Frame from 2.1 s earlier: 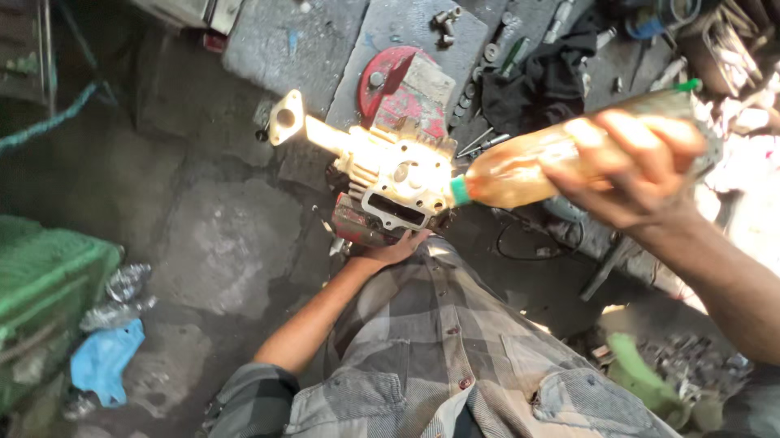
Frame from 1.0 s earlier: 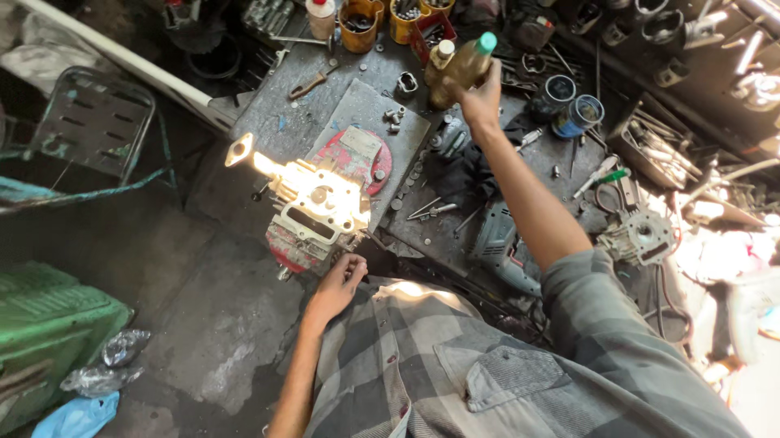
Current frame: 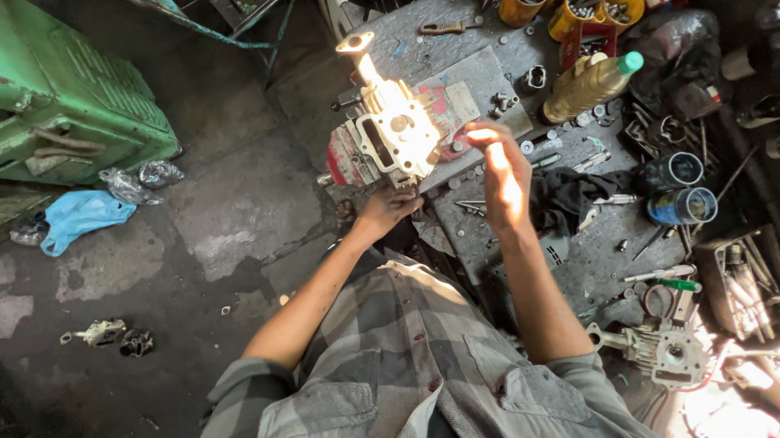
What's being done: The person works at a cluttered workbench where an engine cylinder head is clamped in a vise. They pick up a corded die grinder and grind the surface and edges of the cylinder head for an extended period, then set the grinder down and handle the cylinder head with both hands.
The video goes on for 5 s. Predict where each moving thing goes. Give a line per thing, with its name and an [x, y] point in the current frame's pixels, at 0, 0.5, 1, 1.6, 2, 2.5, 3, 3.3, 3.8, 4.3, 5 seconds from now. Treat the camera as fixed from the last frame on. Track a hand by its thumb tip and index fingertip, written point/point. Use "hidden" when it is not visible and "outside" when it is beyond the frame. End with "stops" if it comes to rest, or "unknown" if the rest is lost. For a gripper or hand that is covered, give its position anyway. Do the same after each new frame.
left hand: [419, 202]/[413, 191] [419, 198]/[424, 188] [413, 196]/[428, 191] [430, 198]/[435, 203] [413, 210]/[424, 197] [408, 184]/[425, 182] [434, 183]/[454, 185] [434, 190]/[452, 192] [425, 195]/[440, 196] [424, 191]/[443, 194] [422, 184]/[442, 184]
right hand: [486, 151]/[470, 138] [404, 173]/[405, 123] [508, 164]/[493, 165] [422, 147]/[412, 132] [433, 146]/[413, 147] [409, 186]/[407, 140] [466, 169]/[482, 163] [433, 174]/[465, 161] [441, 166]/[495, 163] [446, 162]/[488, 152] [456, 167]/[495, 167]

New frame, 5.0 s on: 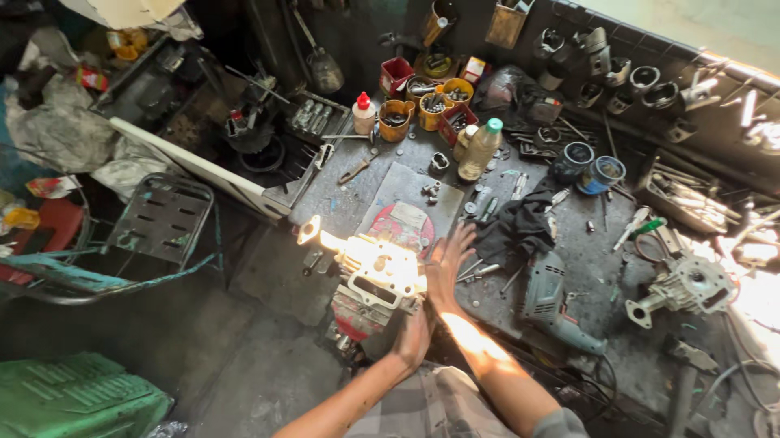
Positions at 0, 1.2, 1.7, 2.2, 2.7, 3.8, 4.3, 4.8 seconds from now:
right hand: [434, 257]/[460, 236] [426, 262]/[453, 236] [435, 263]/[452, 244] [429, 260]/[445, 235] [425, 258]/[443, 236] [415, 261]/[443, 234] [422, 261]/[448, 238] [440, 251]/[469, 234]

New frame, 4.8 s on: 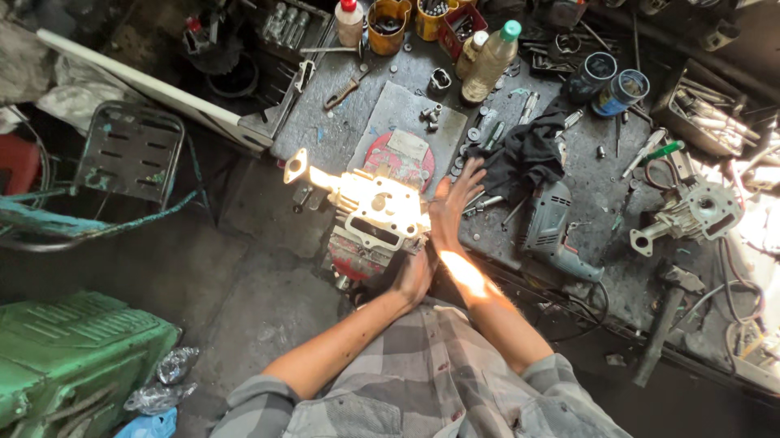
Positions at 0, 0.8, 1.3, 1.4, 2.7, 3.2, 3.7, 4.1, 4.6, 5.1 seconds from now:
black cloth rag: [522, 158] hidden hidden hidden [414, 364] [449, 357] [656, 219] [627, 150] stops
grey corded drill-style grinder: [550, 225] [550, 225] [550, 225] [550, 225] [550, 225] [550, 225] [550, 225] [564, 203] [554, 193] [528, 281]
left hand: [417, 224]/[432, 215] [402, 240]/[408, 239] [390, 251]/[392, 246] [397, 259]/[398, 255] [404, 364]/[416, 332] [474, 396]/[464, 364] [478, 370]/[481, 381] [487, 326]/[488, 339] [498, 326]/[499, 323] [473, 324]/[454, 298]
right hand: [441, 183]/[472, 163] [420, 237]/[412, 230] [406, 226]/[401, 236] [407, 221]/[401, 230] outside/[433, 412] [478, 366]/[466, 342] [743, 232]/[691, 205] [537, 233]/[576, 198] [528, 197]/[561, 176] [512, 285]/[517, 241]

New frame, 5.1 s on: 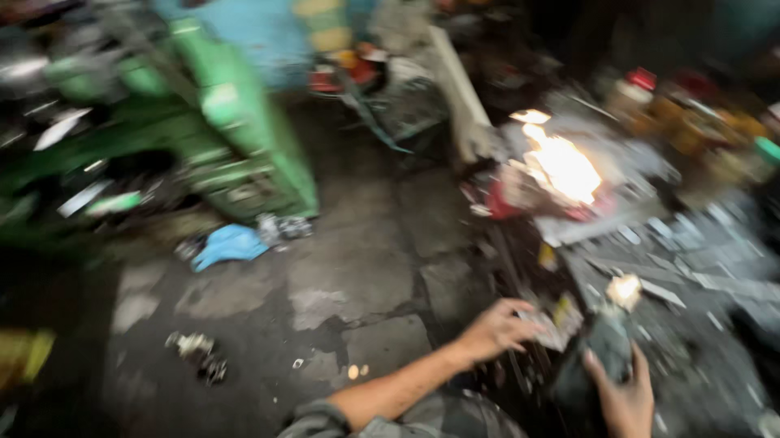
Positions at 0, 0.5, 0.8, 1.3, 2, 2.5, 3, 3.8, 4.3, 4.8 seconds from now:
grey corded drill-style grinder: [607, 347] [510, 343] [567, 333] [592, 337] [559, 310] [555, 324] [547, 320] [546, 333] [547, 321] [543, 315]
left hand: [530, 327]/[529, 309] [516, 330]/[517, 320] [573, 353]/[580, 337] [607, 338]/[615, 321] [575, 302]/[576, 294] [574, 308]/[574, 300] [566, 299]/[566, 296] [563, 313]/[557, 315] [555, 302]/[558, 295] [554, 284]/[550, 278]
right hand: [584, 355]/[621, 338] [501, 371]/[525, 334] [534, 373]/[522, 348] unknown

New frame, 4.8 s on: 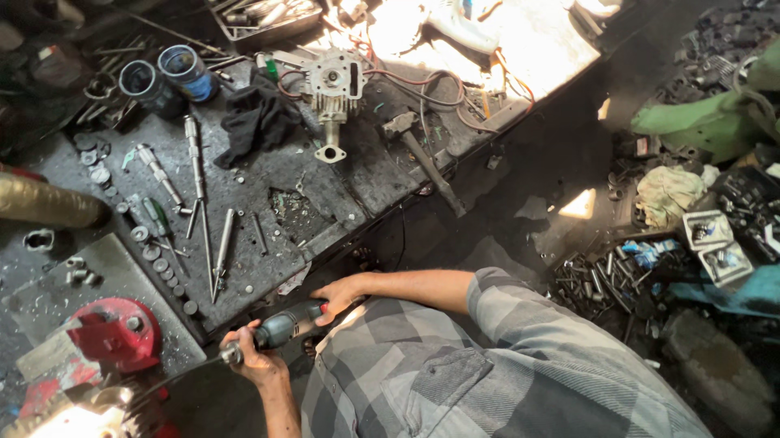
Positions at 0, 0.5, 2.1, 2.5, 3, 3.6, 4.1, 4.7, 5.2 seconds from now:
grey corded drill-style grinder: [284, 326] [284, 326] [280, 336] [284, 333] [296, 313] stops
left hand: [244, 331]/[237, 334] [225, 329]/[222, 335] unknown
right hand: [317, 331]/[308, 297] [311, 333]/[303, 306] [317, 336]/[302, 311] [326, 323]/[314, 301] [325, 306]/[314, 286] [325, 301]/[314, 279] stops

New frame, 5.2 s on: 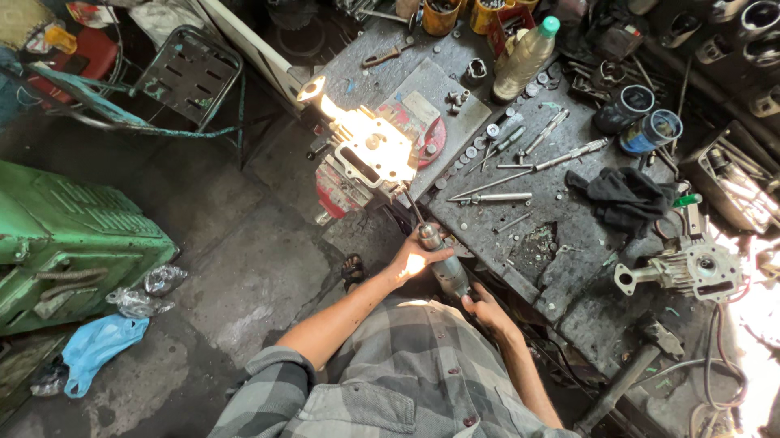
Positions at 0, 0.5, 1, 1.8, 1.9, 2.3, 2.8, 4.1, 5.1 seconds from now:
left hand: [454, 250]/[444, 224] [456, 251]/[446, 229] [456, 257]/[447, 236] [458, 257]/[450, 238] [457, 256]/[447, 234] [452, 255]/[441, 230] [454, 248]/[441, 226] [449, 247]/[442, 226] [436, 210]/[430, 229]
right hand: [459, 294]/[469, 278] [457, 295]/[471, 279] [458, 299]/[472, 284] [457, 302]/[466, 288] [457, 293]/[459, 286] [455, 279]/[443, 287] [443, 284]/[448, 302] [440, 288]/[462, 275] [446, 293]/[456, 277]

